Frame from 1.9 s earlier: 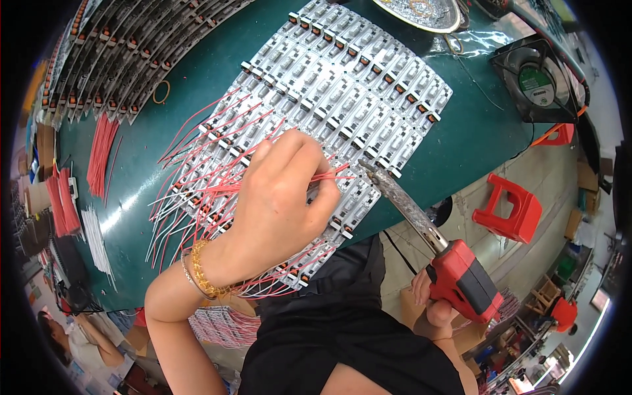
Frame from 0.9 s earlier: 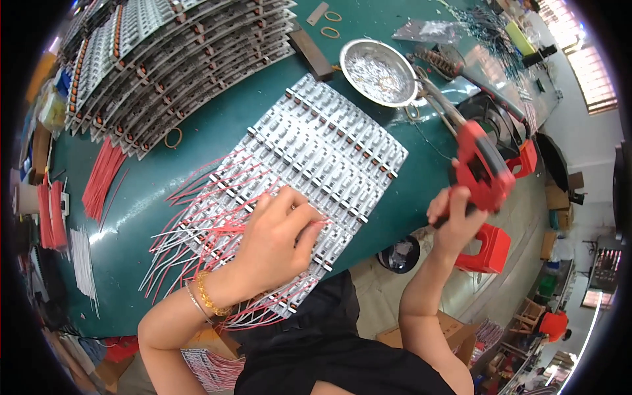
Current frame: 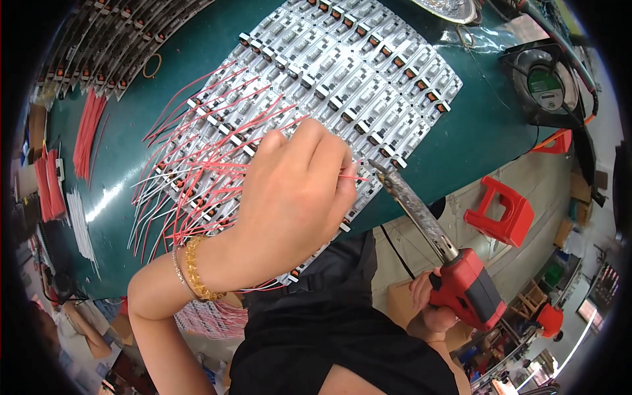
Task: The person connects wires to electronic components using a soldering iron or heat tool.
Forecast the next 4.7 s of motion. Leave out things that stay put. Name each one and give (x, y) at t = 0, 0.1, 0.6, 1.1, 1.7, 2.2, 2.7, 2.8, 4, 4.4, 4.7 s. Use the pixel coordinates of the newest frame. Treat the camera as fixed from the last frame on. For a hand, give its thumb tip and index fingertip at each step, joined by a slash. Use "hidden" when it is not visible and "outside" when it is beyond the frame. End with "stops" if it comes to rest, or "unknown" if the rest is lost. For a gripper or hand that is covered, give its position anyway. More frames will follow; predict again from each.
red soldering gun: (456, 272) (456, 268) (461, 277) (468, 273) (452, 276) (455, 275) (461, 273) (464, 275) (482, 251) (490, 118) (448, 135)
small bunch of red wires: (286, 174) (286, 175) (287, 173) (283, 171) (298, 177) (293, 182) (305, 181) (309, 180) hidden hidden hidden
left hand: (341, 173)/(337, 169) (341, 173)/(336, 167) (338, 174)/(334, 169) (334, 181)/(333, 170) (351, 184)/(345, 185) (349, 182)/(345, 186) (358, 193)/(359, 191) (362, 195)/(362, 196) (360, 201)/(353, 194) (294, 182)/(277, 149) (101, 221)/(88, 202)
right hand: (451, 324)/(428, 280) (447, 322)/(423, 294) (437, 320)/(420, 302) (455, 326)/(439, 256) (440, 327)/(421, 306) (437, 323)/(422, 303) (454, 324)/(435, 257) (456, 325)/(436, 257) (461, 303)/(457, 234) (488, 173)/(462, 116) (439, 203)/(425, 137)

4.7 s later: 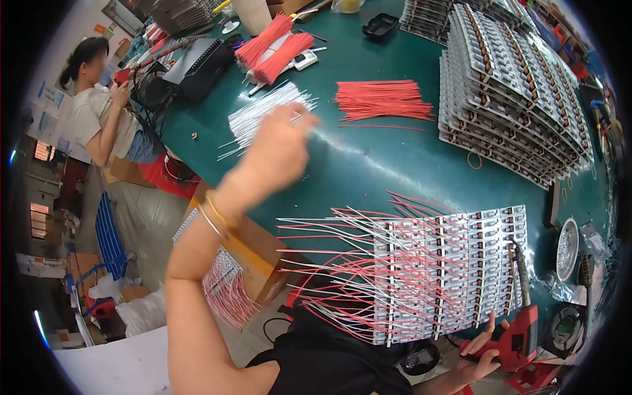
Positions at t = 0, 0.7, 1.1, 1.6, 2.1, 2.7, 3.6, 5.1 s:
red soldering gun: (521, 324) (526, 326) (526, 327) (525, 334) (512, 321) (502, 322) (502, 338) (485, 334)
small bunch of white wires: hidden (232, 57) (283, 107) (414, 197) (429, 205) (431, 206) (431, 215) (429, 212)
left hand: (297, 145)/(313, 122) (234, 60)/(241, 57) (292, 82)/(285, 68) (438, 199)/(430, 203) (452, 215)/(441, 208) (453, 214)/(441, 208) (453, 223)/(450, 217) (452, 221)/(446, 213)
right hand: (501, 348)/(509, 319) (505, 345)/(510, 319) (503, 347)/(509, 320) (492, 352)/(512, 329) (488, 356)/(490, 324) (475, 355)/(473, 330) (477, 366)/(485, 328) (448, 363)/(464, 334)

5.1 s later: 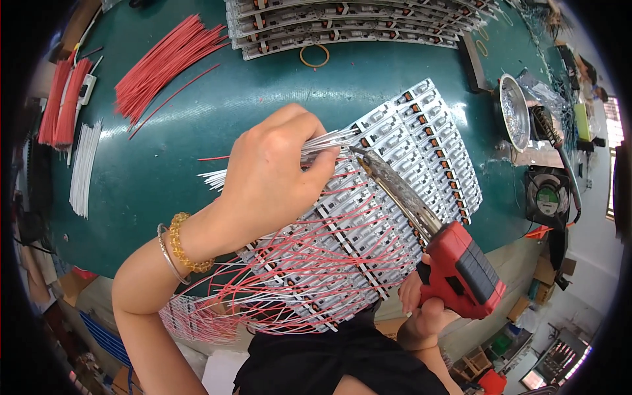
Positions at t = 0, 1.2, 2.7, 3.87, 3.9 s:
red soldering gun: (451, 251) (529, 270) (455, 275) stops
small bunch of white wires: (286, 156) (295, 162) (293, 168) (297, 184) (298, 184)
left hand: (326, 149)/(311, 144) (329, 164)/(321, 156) (332, 162)/(325, 157) (337, 183)/(336, 169) (337, 182)/(335, 168)
right hand: (420, 309)/(427, 255) (501, 315)/(498, 255) (440, 329)/(426, 268) (439, 332)/(418, 275) (439, 331)/(418, 273)

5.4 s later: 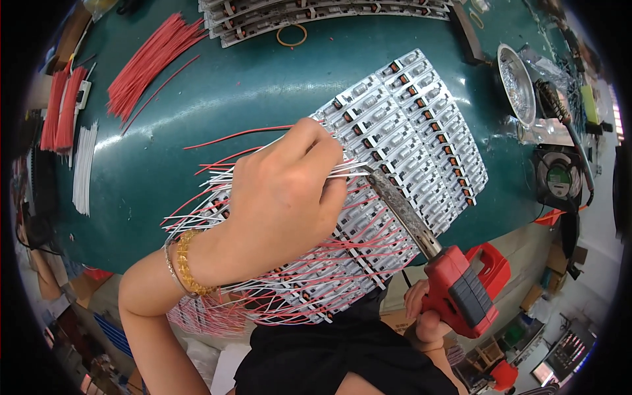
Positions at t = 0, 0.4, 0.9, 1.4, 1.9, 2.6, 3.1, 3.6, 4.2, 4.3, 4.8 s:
red soldering gun: (446, 271) (453, 266) (464, 282) (442, 282) (452, 286) (445, 288) (454, 283) (469, 297) (438, 300) (442, 299) (447, 294)
small bunch of white wires: (291, 176) (292, 175) (287, 184) (289, 191) (289, 189) (295, 198) (295, 195) (309, 217) (305, 211) stops
left hand: (331, 175)/(327, 166) (334, 175)/(329, 169) (342, 186)/(338, 178) (336, 183)/(335, 181) (339, 187)/(335, 179) (351, 199)/(345, 192) (345, 200)/(346, 193) (365, 216)/(366, 209) (354, 207)/(353, 207) stops
right hand: (406, 298)/(407, 286) (429, 320)/(426, 269) (442, 337)/(435, 271) (401, 317)/(408, 304) (417, 334)/(420, 284) (402, 315)/(405, 312) (431, 332)/(428, 281) (448, 344)/(437, 281) (397, 331)/(410, 326) (397, 336)/(410, 325) (405, 313)/(407, 307)

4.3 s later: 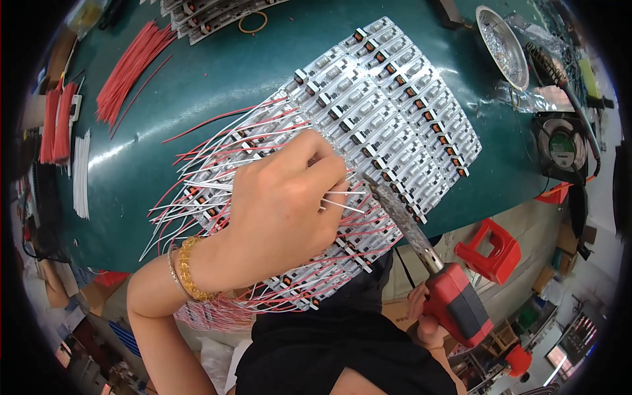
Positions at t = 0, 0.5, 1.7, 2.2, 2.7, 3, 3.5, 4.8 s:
red soldering gun: (445, 283) (451, 278) (453, 273) (460, 274) (452, 286) (444, 290) (456, 286) (442, 295)
small bunch of white wires: (278, 193) (279, 188) (277, 185) (271, 186) (287, 201) (285, 202) (289, 202) (293, 217)
left hand: (332, 185)/(329, 183) (335, 184)/(331, 181) (335, 181)/(331, 180) (304, 178)/(314, 158) (342, 197)/(336, 192) (337, 195)/(335, 192) (341, 196)/(336, 191) (351, 210)/(343, 211)
right hand: (399, 324)/(412, 313) (406, 299)/(409, 293) (430, 326)/(429, 264) (438, 328)/(435, 262) (408, 314)/(412, 311) (406, 315)/(411, 312) (428, 329)/(423, 285) (407, 320)/(410, 316)

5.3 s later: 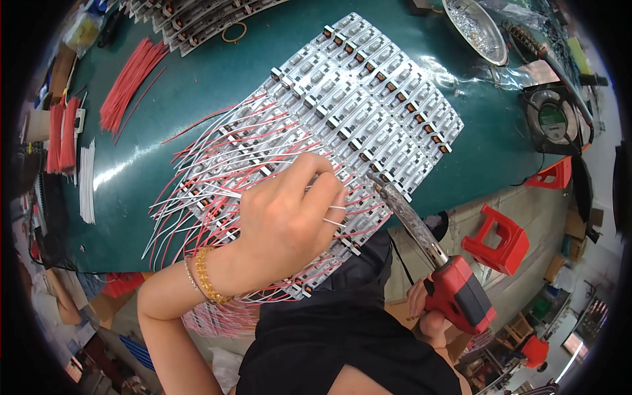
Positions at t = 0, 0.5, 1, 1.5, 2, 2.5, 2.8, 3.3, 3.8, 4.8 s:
red soldering gun: (450, 276) (462, 276) (448, 282) (457, 286) (461, 289) (446, 292) (458, 289) (503, 241) (493, 252) (449, 295)
small bunch of white wires: (279, 202) (275, 216) (305, 205) (304, 205) (311, 210) (313, 200) (307, 196) hidden hidden hidden
single white wire: hidden hidden hidden hidden hidden hidden hidden hidden (71, 170) (318, 201)
left hand: (336, 194)/(326, 194) (311, 199)/(322, 186) (346, 201)/(344, 193) (349, 201)/(346, 193) (357, 207)/(356, 201) (355, 207)/(359, 206) (356, 203)/(356, 204) (116, 164)/(108, 156) (89, 160)/(87, 161) (356, 220)/(360, 220)
right hand: (413, 300)/(412, 291) (445, 327)/(424, 301) (413, 320)/(415, 311) (424, 331)/(420, 317) (444, 338)/(422, 319) (418, 331)/(418, 320) (433, 333)/(422, 317) (471, 279)/(486, 244) (465, 279)/(471, 249) (429, 327)/(421, 320)

